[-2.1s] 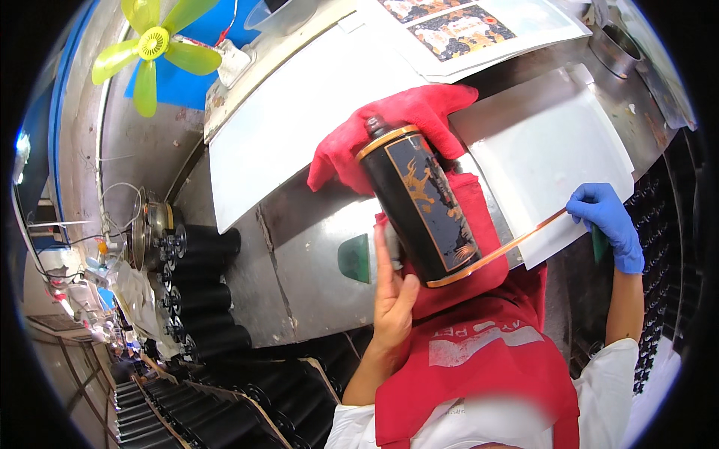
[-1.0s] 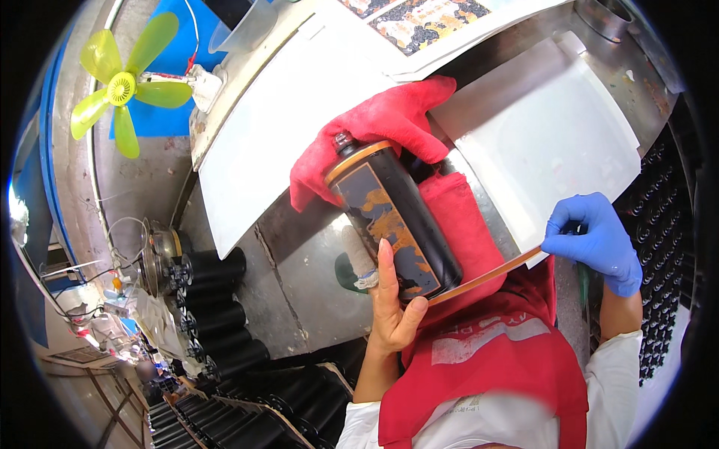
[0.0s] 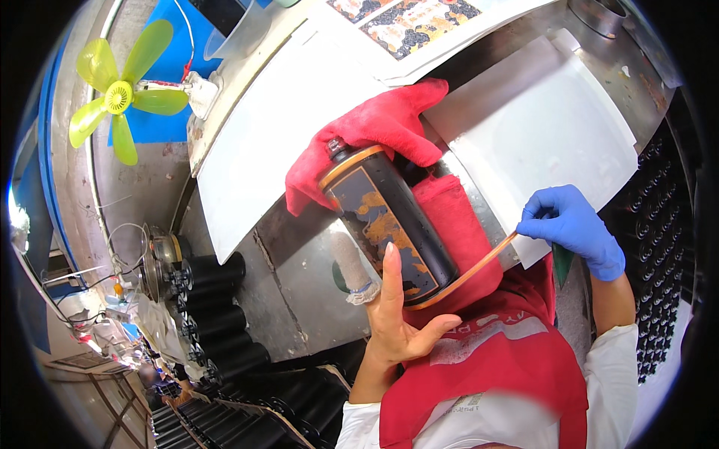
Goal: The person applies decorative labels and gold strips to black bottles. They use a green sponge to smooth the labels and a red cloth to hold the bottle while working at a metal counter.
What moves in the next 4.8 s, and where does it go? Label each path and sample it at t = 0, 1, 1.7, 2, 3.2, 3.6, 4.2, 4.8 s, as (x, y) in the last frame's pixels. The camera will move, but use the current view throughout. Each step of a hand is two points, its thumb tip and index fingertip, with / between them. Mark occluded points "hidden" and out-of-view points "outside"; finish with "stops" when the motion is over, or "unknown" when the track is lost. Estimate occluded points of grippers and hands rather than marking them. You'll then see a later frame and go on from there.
gold strip: (463, 278) (438, 300) (422, 304) (429, 301) (432, 295) (419, 302) (428, 296) (424, 293)
green smoothing sponge: (561, 263) (522, 315) (500, 322) (501, 322) (504, 314) (501, 315) (507, 270) (483, 279)
left hand: (460, 318)/(392, 247) (455, 293)/(407, 242) (444, 296)/(362, 256) (444, 286)/(394, 244) (415, 300)/(362, 241) (440, 285)/(364, 241) (444, 284)/(365, 243) (414, 289)/(373, 248)
right hand: (522, 229)/(526, 228) (472, 289)/(476, 284) (451, 293)/(458, 286) (453, 291)/(459, 284) (455, 277)/(462, 278) (456, 273)/(460, 272) (500, 282)/(502, 250) (480, 276)/(482, 247)

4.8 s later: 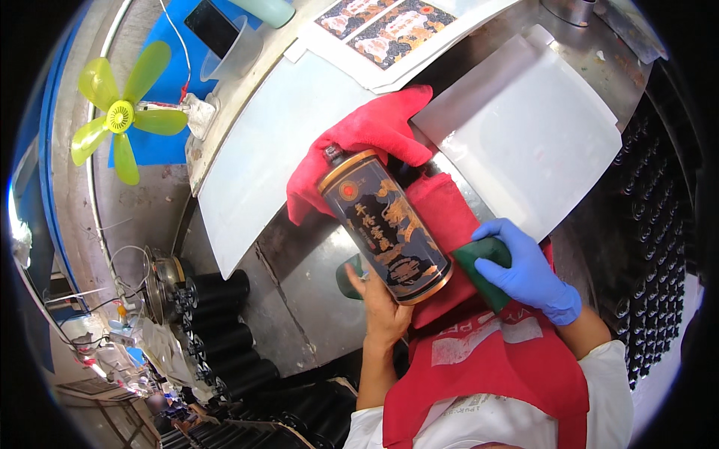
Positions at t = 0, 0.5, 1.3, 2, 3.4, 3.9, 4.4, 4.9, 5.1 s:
black bottle with decorative label: (385, 226) (383, 227) (378, 229) (384, 224) (424, 254) (648, 274) (629, 272) hidden hidden
green smoothing sponge: (483, 267) (476, 270) (474, 265) (475, 268) (438, 167) (652, 307) (620, 280) hidden hidden
left hand: (418, 288)/(375, 251) (419, 286)/(357, 253) (425, 294)/(358, 257) (419, 305)/(360, 285) (354, 328)/(337, 324) (489, 267)/(485, 252) (505, 199)/(500, 190) (467, 219)/(466, 203) (428, 229)/(435, 214)
right hand: (480, 264)/(479, 237) (475, 266)/(472, 237) (475, 260)/(473, 232) (474, 260)/(472, 232) (384, 185)/(393, 165) (660, 276)/(659, 278) (633, 271)/(630, 277) (631, 266)/(628, 269) (634, 267)/(633, 267)

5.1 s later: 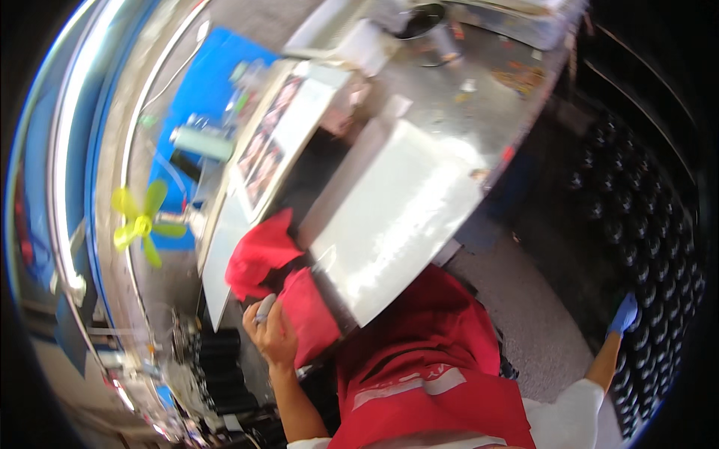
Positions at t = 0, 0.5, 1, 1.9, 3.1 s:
green smoothing sponge: hidden hidden hidden (307, 359) (515, 229)
plain black bottle: (217, 349) (217, 349) (221, 339) (310, 304) (305, 302)
glossy white backing sheet: (393, 217) (393, 217) (393, 217) (393, 217) (427, 170)
left hand: (278, 313)/(278, 304) (262, 349)/(252, 342) (190, 341)/(179, 341) (220, 302)/(218, 288) (259, 320)/(261, 299)
right hand: (625, 292)/(625, 292) (438, 299)/(430, 287) (388, 280)/(385, 277) (284, 347)/(284, 302) (489, 181)/(514, 153)

